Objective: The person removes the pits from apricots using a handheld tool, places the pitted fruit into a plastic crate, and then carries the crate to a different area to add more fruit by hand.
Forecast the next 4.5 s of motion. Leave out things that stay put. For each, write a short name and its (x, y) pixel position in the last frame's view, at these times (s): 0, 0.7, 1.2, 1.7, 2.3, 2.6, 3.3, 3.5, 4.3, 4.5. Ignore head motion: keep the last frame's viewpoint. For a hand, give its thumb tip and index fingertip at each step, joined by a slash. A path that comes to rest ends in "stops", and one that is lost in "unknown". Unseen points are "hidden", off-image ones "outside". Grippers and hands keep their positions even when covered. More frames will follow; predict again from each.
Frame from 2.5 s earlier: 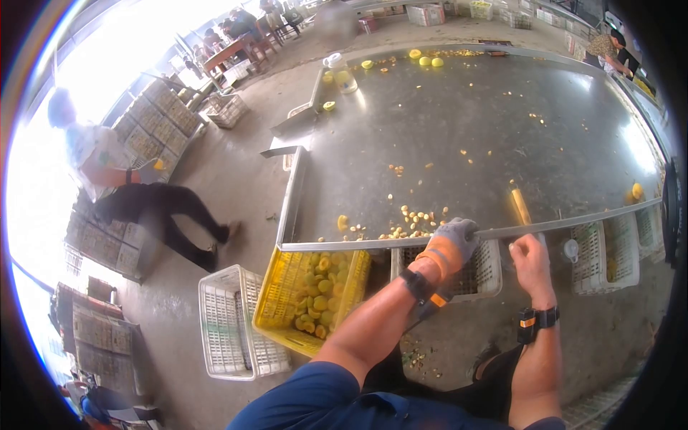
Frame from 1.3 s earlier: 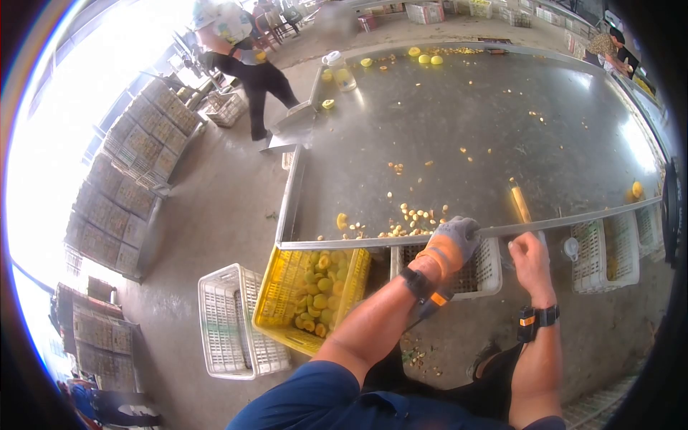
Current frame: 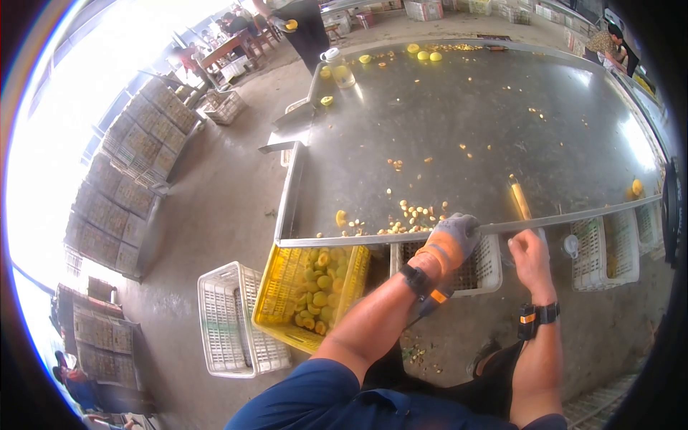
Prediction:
left hand: (476, 233)/(474, 225) (476, 234)/(476, 225) (476, 234)/(475, 226) (476, 235)/(475, 226) (475, 234)/(475, 226) (475, 234)/(474, 226) (459, 234)/(458, 228) (455, 239)/(453, 231) (435, 254)/(436, 248) (434, 257)/(436, 251)
right hand: (513, 242)/(517, 245) (512, 242)/(516, 245) (512, 242)/(517, 245) (511, 242)/(516, 245) (509, 243)/(513, 245) (509, 243)/(512, 245) (510, 239)/(513, 248) (513, 237)/(516, 244) (509, 204)/(508, 202) (510, 202)/(511, 196)

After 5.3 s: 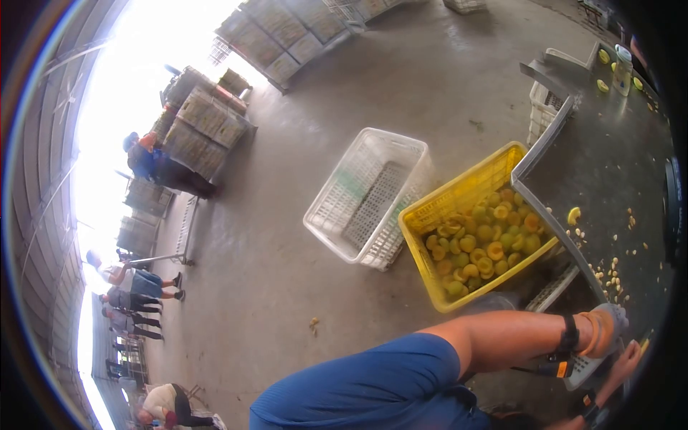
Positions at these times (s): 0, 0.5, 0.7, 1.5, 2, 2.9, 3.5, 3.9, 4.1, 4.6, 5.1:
left hand: (604, 350)/(606, 346) (609, 347)/(607, 345) (611, 343)/(613, 338) (615, 344)/(619, 336) (616, 354)/(621, 346) (615, 357)/(621, 352) (599, 389)/(607, 385) (578, 387)/(578, 385) (597, 329)/(602, 320) unknown
right hand: (634, 345)/(637, 344) (635, 341)/(635, 343) (633, 341)/(631, 344) (634, 361)/(630, 364) unknown

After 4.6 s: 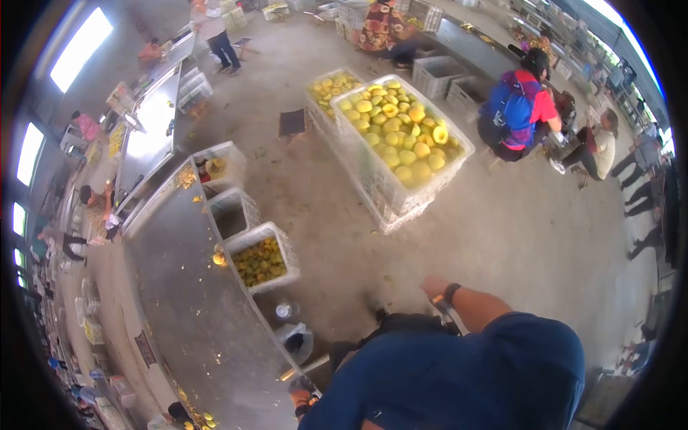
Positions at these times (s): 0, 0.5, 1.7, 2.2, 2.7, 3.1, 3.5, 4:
left hand: (306, 391)/(307, 391) (276, 363)/(276, 363) (261, 287)/(260, 283) (241, 224)/(241, 222) (242, 225)/(244, 224) (239, 229)/(243, 226) (233, 225)/(230, 228) (243, 220)/(243, 217)
right hand: (427, 293)/(427, 291) (433, 301)/(433, 299) (390, 253)/(392, 249) (380, 253)/(384, 250) (366, 245)/(370, 242) (364, 237)/(367, 235) (361, 242)/(366, 238) (361, 236)/(364, 236)

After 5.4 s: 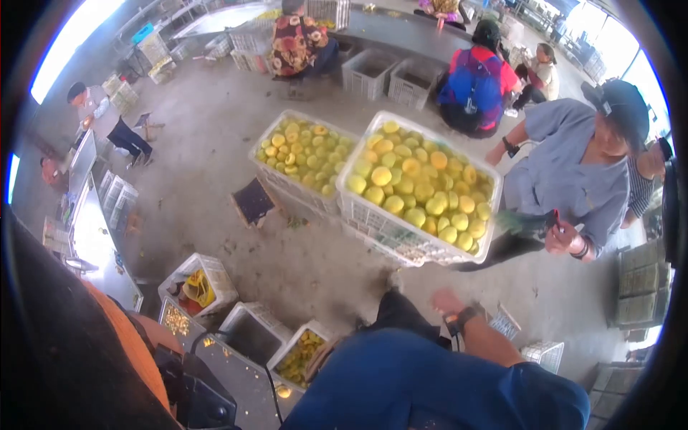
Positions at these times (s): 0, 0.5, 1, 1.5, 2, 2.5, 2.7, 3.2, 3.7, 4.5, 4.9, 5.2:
orange-yellow apricot half: (439, 159) (439, 159) (439, 159) (439, 159) (437, 157) (445, 142) (446, 140) (448, 149) (450, 153) (448, 134) stops
right hand: (430, 302)/(434, 302) (420, 223)/(421, 226) (441, 167)/(444, 167) (440, 158)/(447, 156) (433, 159)/(443, 151) (452, 145)/(448, 140) (458, 142)/(447, 138) (452, 157)/(446, 154) (461, 159)/(454, 157) (477, 184)/(475, 188) (466, 174)/(467, 175) (451, 149)/(456, 142)

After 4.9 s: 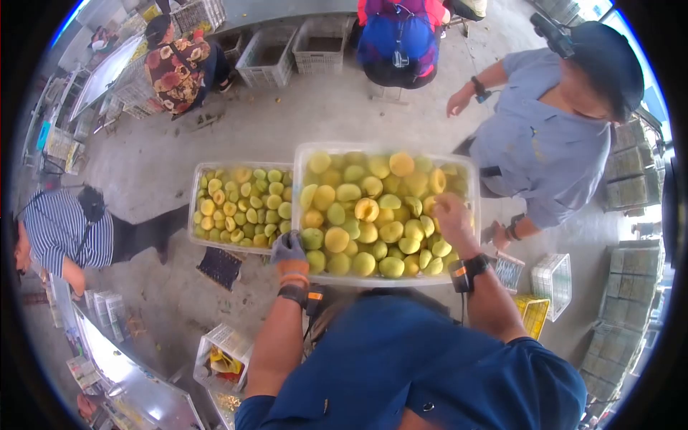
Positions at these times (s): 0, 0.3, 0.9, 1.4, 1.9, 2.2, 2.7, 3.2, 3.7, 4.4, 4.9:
orange-yellow apricot half: (401, 163) (402, 164) (393, 164) (393, 177) hidden hidden hidden hidden hidden hidden hidden
yellow apricot half: (208, 206) (208, 206) (208, 206) (208, 206) (208, 206) (208, 206) (208, 206) (208, 206) (207, 204) (195, 210) (194, 225)
left hand: (293, 233)/(291, 235) (293, 233)/(290, 234) (295, 234)/(292, 235) (295, 232)/(291, 236) (294, 232)/(291, 236) (293, 232)/(290, 234) (294, 233)/(292, 232) (220, 240)/(216, 240) (212, 204)/(201, 203) (189, 211)/(189, 207) (188, 233)/(182, 224)
right hand: (437, 205)/(438, 201) (409, 176)/(412, 160) (397, 170)/(400, 156) (402, 170)/(404, 161) (395, 187)/(398, 173) (397, 187)/(400, 178) (330, 208)/(329, 200) (272, 193)/(269, 185) (272, 192)/(267, 184) (273, 190)/(268, 184) (274, 193)/(272, 187)

